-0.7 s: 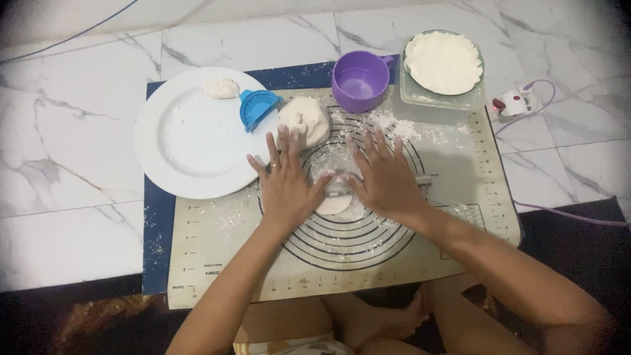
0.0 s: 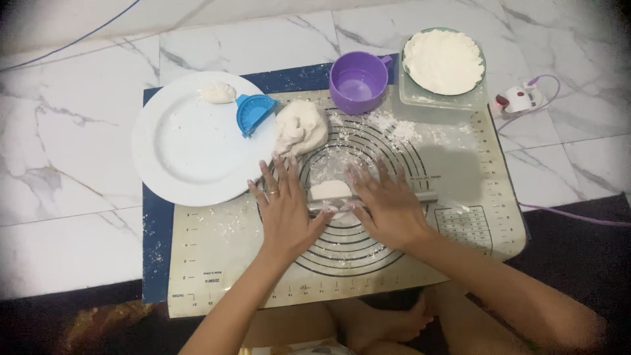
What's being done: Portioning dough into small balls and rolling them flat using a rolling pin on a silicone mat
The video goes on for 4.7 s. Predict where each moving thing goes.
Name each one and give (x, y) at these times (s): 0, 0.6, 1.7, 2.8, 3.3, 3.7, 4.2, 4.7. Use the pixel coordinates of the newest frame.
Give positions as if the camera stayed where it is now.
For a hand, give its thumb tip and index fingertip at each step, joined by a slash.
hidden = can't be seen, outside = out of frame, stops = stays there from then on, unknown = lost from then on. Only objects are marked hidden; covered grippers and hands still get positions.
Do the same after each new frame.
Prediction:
metal rolling pin: (352, 203) (353, 207) (415, 149) (421, 149) stops
flat dough disc: (330, 195) (331, 197) (332, 192) (334, 193) (336, 195) (334, 196) (324, 175) (334, 195)
left hand: (337, 211)/(292, 160) (337, 220)/(294, 171) (338, 181)/(331, 150) (349, 181)/(341, 159) (350, 190)/(344, 173) (342, 188)/(335, 178) (331, 181)/(329, 173) (261, 120)/(233, 103)
right hand: (351, 208)/(349, 177) (353, 222)/(358, 183) (419, 164)/(428, 140) (401, 184)/(396, 173) (386, 187)/(370, 181) (371, 197)/(354, 191) (357, 203)/(348, 157) (344, 211)/(329, 185)

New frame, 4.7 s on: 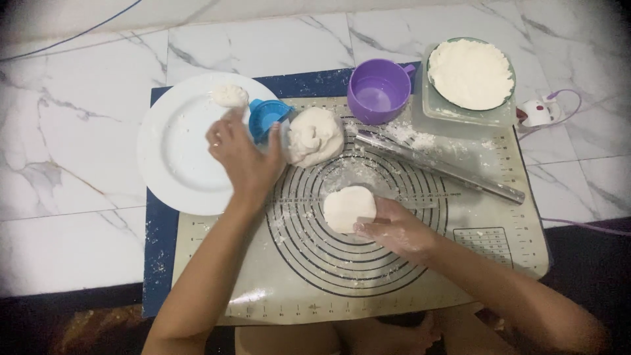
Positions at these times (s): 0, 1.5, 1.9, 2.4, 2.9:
flat dough disc: (349, 209) (404, 175) (410, 171) (423, 164) (408, 171)
blue dumpling mold: (266, 118) (333, 208) (355, 195) (356, 198) (355, 186)
left hand: (274, 126)/(246, 107) (336, 200)/(350, 177) (346, 194)/(361, 178) (358, 227)/(355, 166) (360, 218)/(345, 145)
right hand: (359, 227)/(343, 198) (399, 188)/(399, 170) (406, 184)/(404, 169) (409, 170)/(407, 150) (417, 175)/(408, 157)

